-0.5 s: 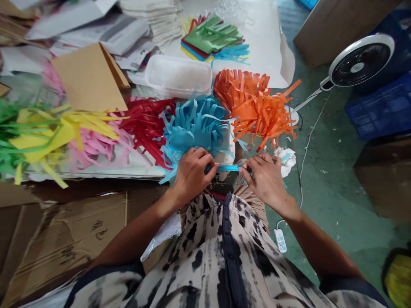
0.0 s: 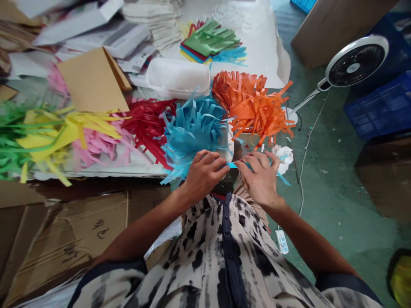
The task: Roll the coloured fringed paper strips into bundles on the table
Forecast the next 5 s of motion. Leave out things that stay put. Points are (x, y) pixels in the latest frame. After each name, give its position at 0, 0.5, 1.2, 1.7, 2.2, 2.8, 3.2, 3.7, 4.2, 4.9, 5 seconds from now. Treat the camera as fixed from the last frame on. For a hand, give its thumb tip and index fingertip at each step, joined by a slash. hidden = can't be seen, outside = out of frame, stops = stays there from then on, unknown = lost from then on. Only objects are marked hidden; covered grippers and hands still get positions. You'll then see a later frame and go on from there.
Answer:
light blue fringed paper strip: (231, 165) (224, 164) (230, 162) (228, 162) (229, 162) (225, 158) (225, 153) (227, 155) (237, 164) (232, 173) (239, 172)
left hand: (224, 168)/(230, 167) (206, 167)/(213, 166) (224, 162)/(222, 164) (220, 160)/(216, 161) (209, 164)/(215, 164) (216, 162)/(213, 165) (215, 159)/(215, 162) (220, 157)/(216, 165) (239, 166)/(236, 174) (245, 161)/(244, 167) (250, 156)/(245, 160)
right hand: (240, 168)/(234, 166) (248, 173)/(242, 171) (239, 162)/(240, 164) (238, 161)/(241, 162) (244, 163)/(239, 159) (231, 160)/(232, 164) (231, 159)/(232, 160) (236, 157)/(229, 154) (252, 155)/(242, 157) (252, 151)/(245, 151) (253, 145)/(247, 148)

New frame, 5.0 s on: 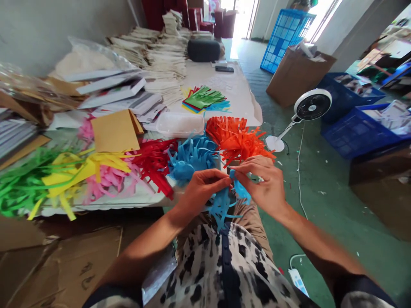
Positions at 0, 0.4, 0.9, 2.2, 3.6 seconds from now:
light blue fringed paper strip: (227, 192) (228, 181) (225, 189) (186, 203) (215, 189)
left hand: (234, 180)/(231, 183) (229, 164)/(225, 168) (227, 178)/(223, 182) (193, 185)/(191, 187) (219, 178)/(213, 175)
right hand: (235, 172)/(231, 174) (229, 175)/(223, 172) (242, 175)/(235, 167) (188, 122)/(189, 124) (221, 173)/(221, 176)

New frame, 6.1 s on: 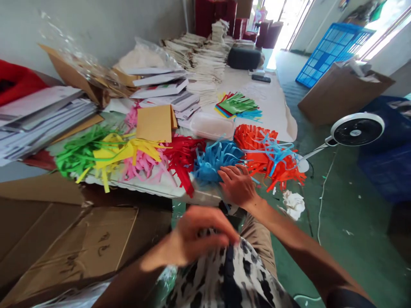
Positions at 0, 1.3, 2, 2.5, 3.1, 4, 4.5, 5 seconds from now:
light blue fringed paper strip: hidden hidden hidden (204, 142) (204, 142) (219, 120) (268, 146) (278, 176)
right hand: (222, 180)/(218, 174) (214, 150)/(210, 151) (205, 150)/(203, 144) (209, 144)/(206, 145) (208, 144)/(205, 145) (238, 100)/(237, 102) (298, 145)/(296, 146) (300, 173)/(297, 174)

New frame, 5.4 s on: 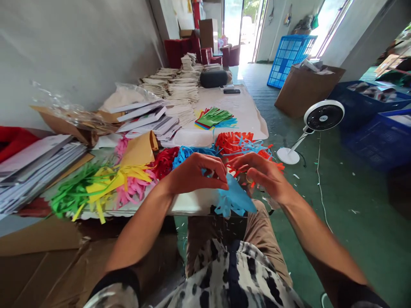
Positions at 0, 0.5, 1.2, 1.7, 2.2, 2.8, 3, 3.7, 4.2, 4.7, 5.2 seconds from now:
light blue fringed paper strip: (234, 195) (219, 186) (216, 165) (216, 193) (219, 197) (219, 196) (219, 196) (223, 195) (217, 196) stops
left hand: (230, 188)/(225, 187) (214, 169)/(221, 175) (191, 168)/(197, 162) (213, 225)/(221, 201) (212, 206)/(211, 206) (209, 197)/(206, 192) (208, 196)/(206, 190) (211, 203)/(224, 203) (195, 206)/(208, 208) (220, 222)/(224, 203) (205, 209)/(210, 203)
right hand: (247, 172)/(234, 172) (230, 175)/(234, 176) (242, 175)/(241, 178) (230, 210)/(226, 212) (234, 203)/(235, 206) (231, 192)/(238, 194) (231, 192)/(238, 193) (238, 211)/(230, 204) (231, 207)/(225, 203) (231, 205)/(224, 205) (232, 201)/(227, 204)

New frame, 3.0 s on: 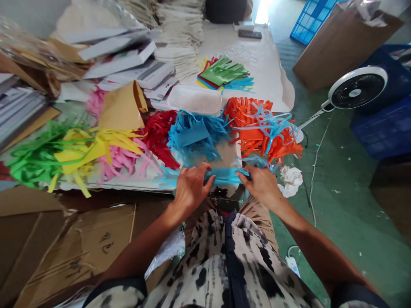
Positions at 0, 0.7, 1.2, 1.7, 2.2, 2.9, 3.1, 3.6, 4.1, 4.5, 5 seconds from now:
light blue fringed paper strip: (224, 176) (230, 176) (223, 177) (223, 175) (223, 177) (232, 172) (231, 171) (229, 176) (226, 182) stops
left hand: (212, 176)/(210, 169) (215, 184)/(230, 185) (197, 186)/(212, 190) (228, 209)/(233, 189) (210, 193)/(215, 186) (230, 185)/(231, 176) (227, 182)/(230, 175) (225, 181)/(228, 177) (216, 190)/(217, 187) (212, 181)/(208, 182) (212, 180)/(209, 177)
right hand: (238, 173)/(245, 175) (246, 196)/(238, 187) (239, 191)/(232, 186) (238, 189)/(230, 188) (240, 185)/(234, 187) (239, 178)/(238, 183) (237, 177)/(236, 176) (236, 180)/(230, 178) (241, 188)/(238, 185) (236, 180)/(241, 182) (236, 179)/(239, 178)

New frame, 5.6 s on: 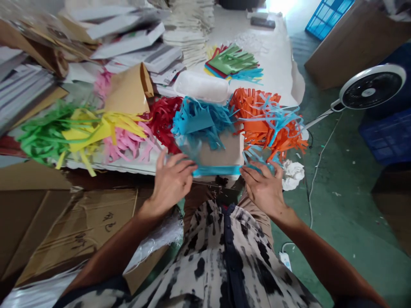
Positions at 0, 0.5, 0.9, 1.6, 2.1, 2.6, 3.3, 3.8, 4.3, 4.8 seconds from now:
light blue fringed paper strip: (218, 170) (231, 170) (230, 170) (230, 169) (225, 168) (224, 168) (227, 168) (228, 167) (224, 168) (228, 166)
left hand: (191, 172)/(200, 170) (230, 197)/(233, 174) (217, 176)/(222, 172) (228, 175)/(224, 172) (214, 170)/(212, 171) (211, 167)/(208, 167) (210, 170)/(217, 167) (221, 169)/(222, 170) (216, 165)/(212, 167) (211, 168)/(224, 167)
right hand: (249, 178)/(239, 172) (245, 177)/(236, 173) (244, 177)/(237, 175) (238, 171)/(234, 175) (238, 169)/(237, 171) (237, 167)/(240, 167) (244, 173)/(236, 172) (234, 168)/(232, 169) (234, 166)/(237, 169) (241, 169)/(233, 165)

